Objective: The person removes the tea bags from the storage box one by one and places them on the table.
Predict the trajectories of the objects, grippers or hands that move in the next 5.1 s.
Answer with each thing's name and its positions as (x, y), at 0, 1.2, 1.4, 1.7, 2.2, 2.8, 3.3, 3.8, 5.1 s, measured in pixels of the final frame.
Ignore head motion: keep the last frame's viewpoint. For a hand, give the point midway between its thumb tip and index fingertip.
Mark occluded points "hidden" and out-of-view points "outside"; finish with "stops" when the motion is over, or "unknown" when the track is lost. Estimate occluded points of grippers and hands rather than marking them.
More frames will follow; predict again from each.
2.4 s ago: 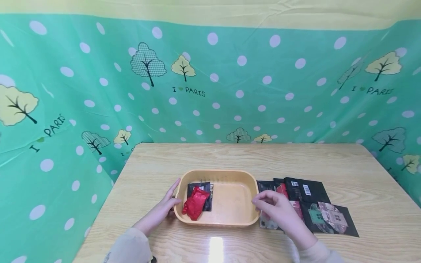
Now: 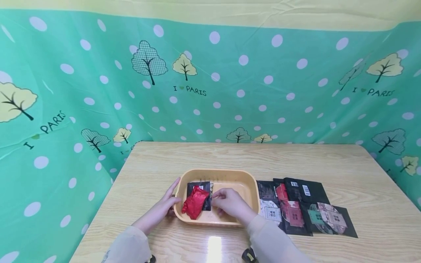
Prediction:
black tea bag with barcode: (200, 194) (198, 193) (198, 193) (197, 193) (198, 193) (199, 194) (200, 192) (206, 187) (231, 184)
right hand: (208, 203) (205, 201) (205, 201) (204, 200) (204, 200) (206, 200) (208, 197) (213, 190) (242, 187)

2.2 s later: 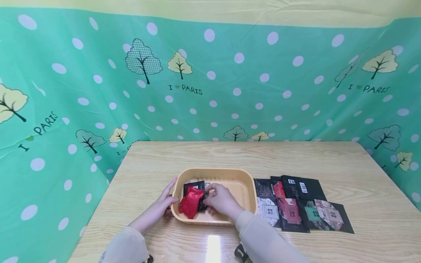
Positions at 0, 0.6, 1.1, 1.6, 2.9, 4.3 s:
black tea bag with barcode: (195, 193) (196, 193) (197, 192) (203, 186) (228, 183) (265, 200)
right hand: (201, 199) (204, 200) (206, 197) (211, 189) (239, 186) (278, 206)

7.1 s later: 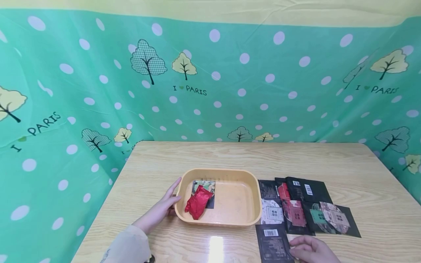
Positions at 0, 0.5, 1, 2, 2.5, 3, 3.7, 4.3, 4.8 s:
right hand: (288, 251) (286, 252) (285, 255) (288, 258) (288, 260) (288, 259) (278, 249) (262, 230) (248, 209)

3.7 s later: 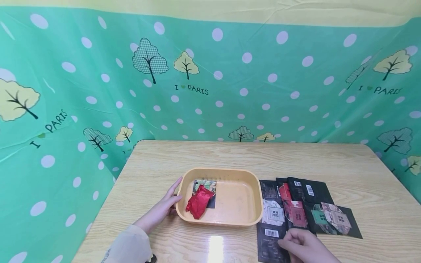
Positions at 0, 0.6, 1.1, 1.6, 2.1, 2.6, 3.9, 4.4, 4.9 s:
right hand: (280, 250) (263, 231) (249, 210) (234, 201) (221, 199) (217, 200) (209, 200) (206, 202) (203, 202)

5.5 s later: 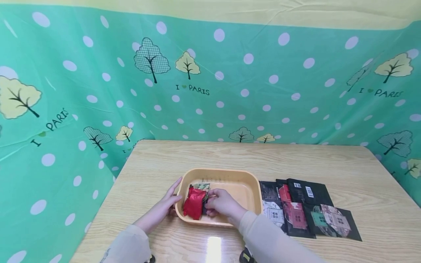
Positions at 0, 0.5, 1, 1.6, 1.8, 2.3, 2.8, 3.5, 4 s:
black tea bag with green label: (199, 196) (199, 195) (203, 197) (209, 198) (212, 197) (221, 193) (224, 190) (231, 189) (244, 194)
right hand: (202, 204) (202, 204) (208, 205) (215, 204) (218, 203) (229, 199) (233, 196) (239, 197) (254, 204)

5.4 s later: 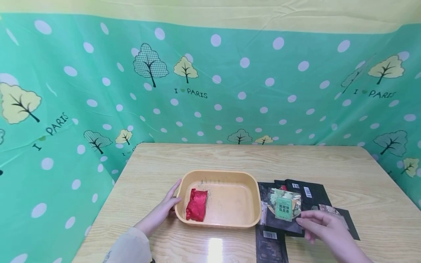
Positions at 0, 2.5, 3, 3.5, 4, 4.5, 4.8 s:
black tea bag with green label: (284, 210) hidden hidden (294, 247) stops

